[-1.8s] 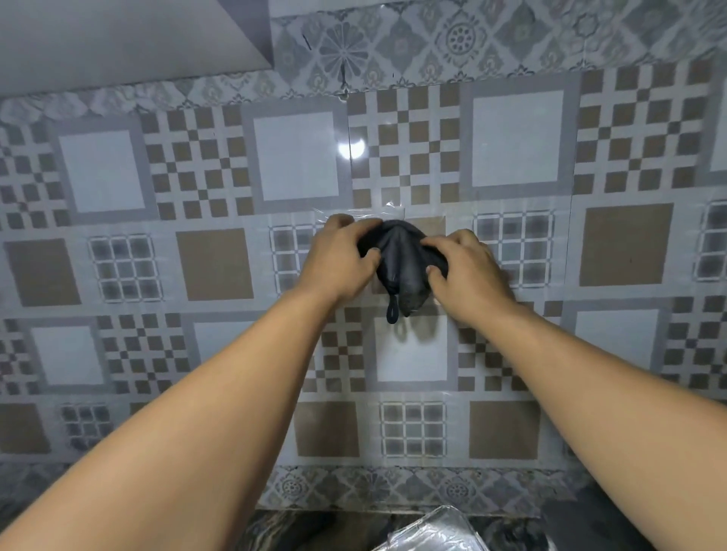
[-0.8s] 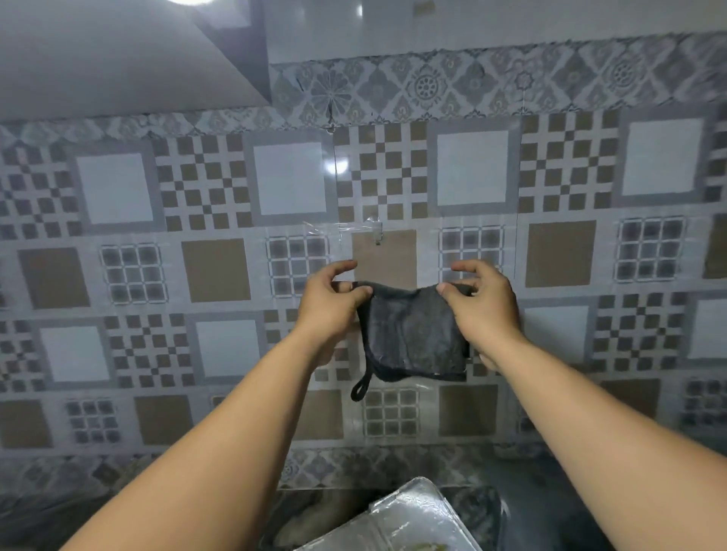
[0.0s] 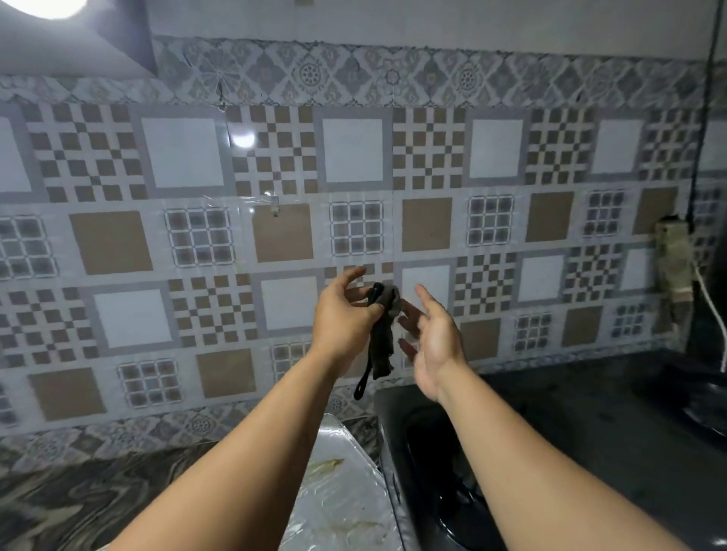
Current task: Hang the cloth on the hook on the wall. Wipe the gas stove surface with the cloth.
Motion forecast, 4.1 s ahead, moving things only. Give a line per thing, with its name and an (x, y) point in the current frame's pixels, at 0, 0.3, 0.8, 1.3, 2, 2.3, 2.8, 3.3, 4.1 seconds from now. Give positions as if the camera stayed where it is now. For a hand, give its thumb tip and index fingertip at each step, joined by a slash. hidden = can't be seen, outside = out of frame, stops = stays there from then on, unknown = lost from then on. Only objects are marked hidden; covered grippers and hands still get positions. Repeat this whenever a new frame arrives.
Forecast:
dark gray cloth: (382, 327) (446, 368) (508, 386) (501, 341) (392, 391) (393, 394) (411, 386) (448, 382) (518, 378)
left hand: (382, 307)/(365, 268) (459, 332)/(436, 288) (425, 391)/(400, 364) (401, 390)/(383, 371) (403, 409)/(385, 392) (421, 403)/(390, 386) (417, 399)/(372, 379) (417, 401)/(376, 375) (474, 392)/(451, 370)
right hand: (422, 291)/(408, 288) (471, 333)/(420, 340) (544, 350)/(480, 360) (518, 301)/(482, 315) (394, 381)/(381, 364) (401, 398)/(382, 377) (419, 394)/(402, 371) (455, 390)/(442, 368) (522, 384)/(515, 365)

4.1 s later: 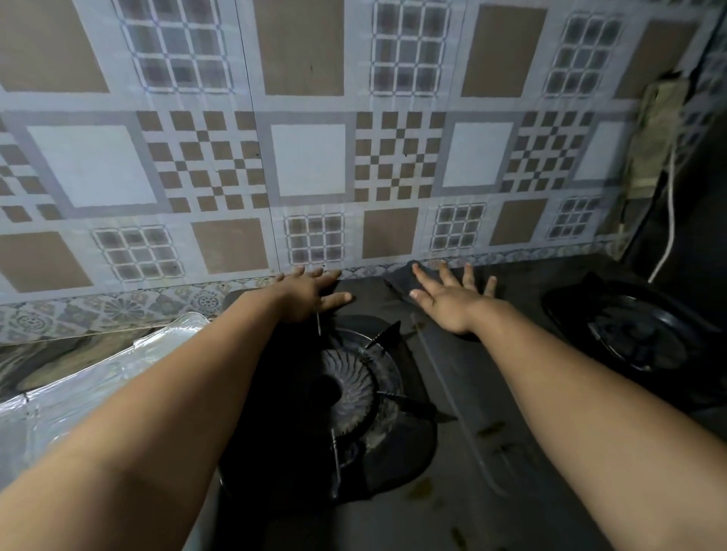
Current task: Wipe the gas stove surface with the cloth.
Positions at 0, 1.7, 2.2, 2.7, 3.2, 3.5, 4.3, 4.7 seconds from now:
dark gray cloth: (413, 282) (531, 254) (542, 251) (555, 250) (494, 261) (461, 279) (464, 326) (519, 319)
left hand: (351, 296)/(340, 267) (419, 292)/(407, 266) (421, 291)/(407, 266) (421, 292)/(407, 268) (413, 288)/(407, 266) stops
right hand: (413, 289)/(415, 265) (540, 257)/(546, 239) (553, 259)/(558, 241) (551, 277)/(562, 268) (498, 267)/(517, 243) (462, 286)/(473, 261) (470, 333)/(473, 301) (522, 329)/(540, 306)

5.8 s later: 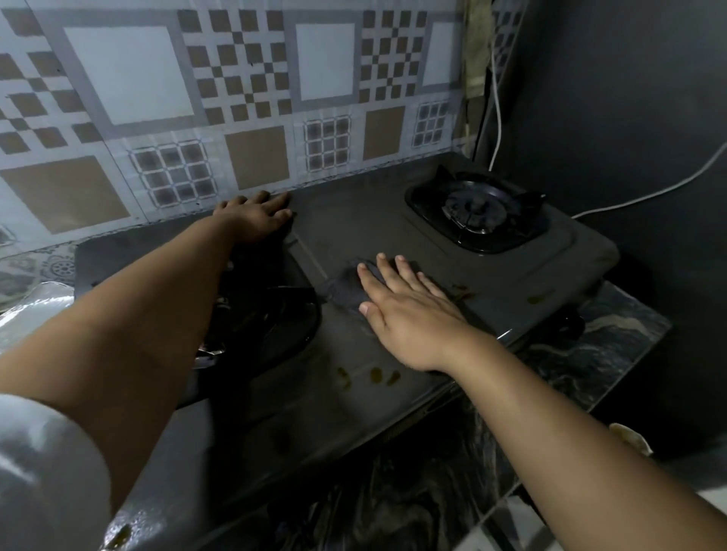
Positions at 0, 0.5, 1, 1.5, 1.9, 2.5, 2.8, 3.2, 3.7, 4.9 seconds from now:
dark gray cloth: (356, 285) (445, 255) (448, 257) (439, 282) (476, 302) (550, 234) (571, 222) (565, 249) (436, 261) (380, 302)
left hand: (290, 211)/(284, 192) (290, 212)/(284, 192) (396, 246)/(395, 211) (402, 271)/(402, 241) (406, 268)/(402, 241) (401, 268)/(400, 239) (401, 268)/(400, 240) (407, 270)/(403, 241) (406, 269)/(401, 240) (122, 419)/(107, 359)
right hand: (367, 298)/(364, 260) (453, 266)/(460, 239) (458, 269)/(466, 241) (443, 297)/(447, 259) (491, 317)/(479, 277) (563, 244)/(562, 227) (583, 232)/(593, 217) (567, 258)/(590, 240) (443, 273)/(456, 245) (385, 321)/(393, 282)

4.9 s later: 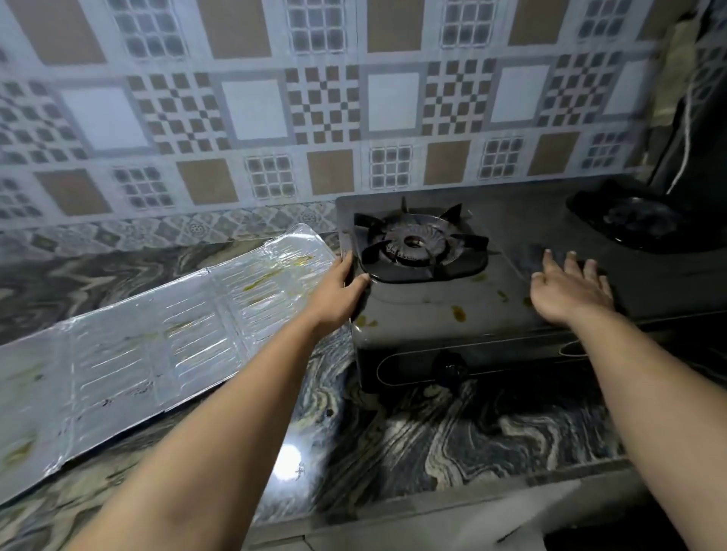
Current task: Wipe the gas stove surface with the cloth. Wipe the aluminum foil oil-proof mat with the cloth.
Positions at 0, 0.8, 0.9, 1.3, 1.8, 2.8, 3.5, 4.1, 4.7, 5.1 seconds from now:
dark gray cloth: (536, 260) (456, 275) (447, 281) (387, 292) (350, 342) (543, 314) (309, 290) (56, 381) outside outside
left hand: (372, 277)/(362, 249) (368, 274)/(356, 252) (369, 274)/(358, 251) (367, 278)/(361, 248) (369, 276)/(362, 250) (368, 274)/(348, 251) (198, 335)/(189, 321) outside outside outside
right hand: (539, 271)/(549, 250) (451, 290)/(469, 269) (437, 294)/(455, 276) (385, 309)/(404, 282) (366, 363)/(345, 323) (564, 333)/(559, 299) (332, 300)/(317, 263) (77, 385)/(60, 353) outside outside

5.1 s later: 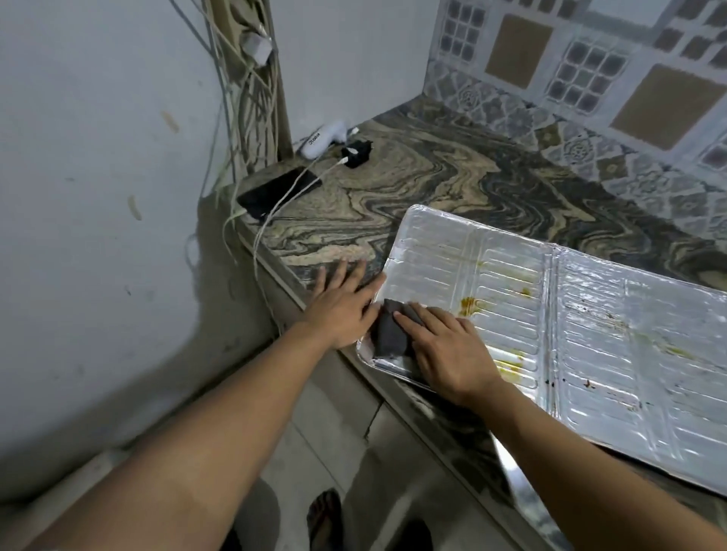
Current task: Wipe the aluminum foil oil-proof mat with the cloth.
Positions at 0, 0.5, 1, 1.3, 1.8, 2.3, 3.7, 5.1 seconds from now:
dark gray cloth: (396, 329) (392, 332) (397, 324) (406, 291) (413, 237) (439, 237) (445, 349) (482, 281)
left hand: (378, 299)/(383, 268) (396, 282)/(401, 254) (396, 280)/(402, 252) (391, 280)/(400, 252) (393, 279)/(399, 251) (394, 278)/(400, 250) (407, 281)/(414, 267) (470, 318)/(464, 284)
right hand: (416, 347)/(400, 312) (407, 345)/(401, 311) (410, 332)/(400, 296) (418, 295)/(409, 265) (425, 241)/(422, 218) (451, 246)/(455, 223) (459, 365)/(456, 327) (489, 289)/(489, 259)

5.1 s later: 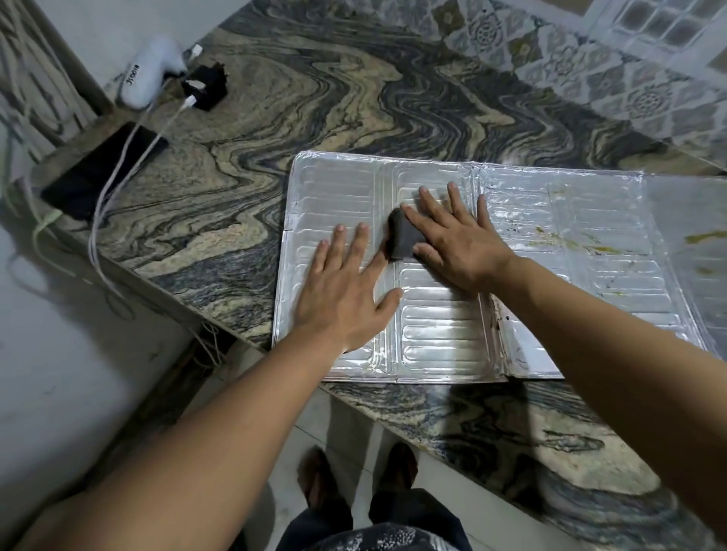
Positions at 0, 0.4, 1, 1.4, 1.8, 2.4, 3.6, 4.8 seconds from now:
dark gray cloth: (404, 233) (415, 188) (441, 231) (455, 298) (476, 319) (499, 243) (512, 184) (565, 295)
left hand: (398, 285)/(384, 242) (401, 286)/(388, 232) (402, 286)/(390, 233) (403, 289)/(392, 235) (415, 303)/(393, 235) (418, 300)/(398, 242) (522, 296)/(492, 240) (522, 302)/(492, 246)
right hand: (414, 242)/(407, 203) (421, 201)/(427, 164) (452, 247)/(456, 208) (469, 316)/(464, 271) (498, 334)/(483, 288) (515, 252)/(503, 217) (529, 194)/(522, 163) (581, 325)/(557, 281)

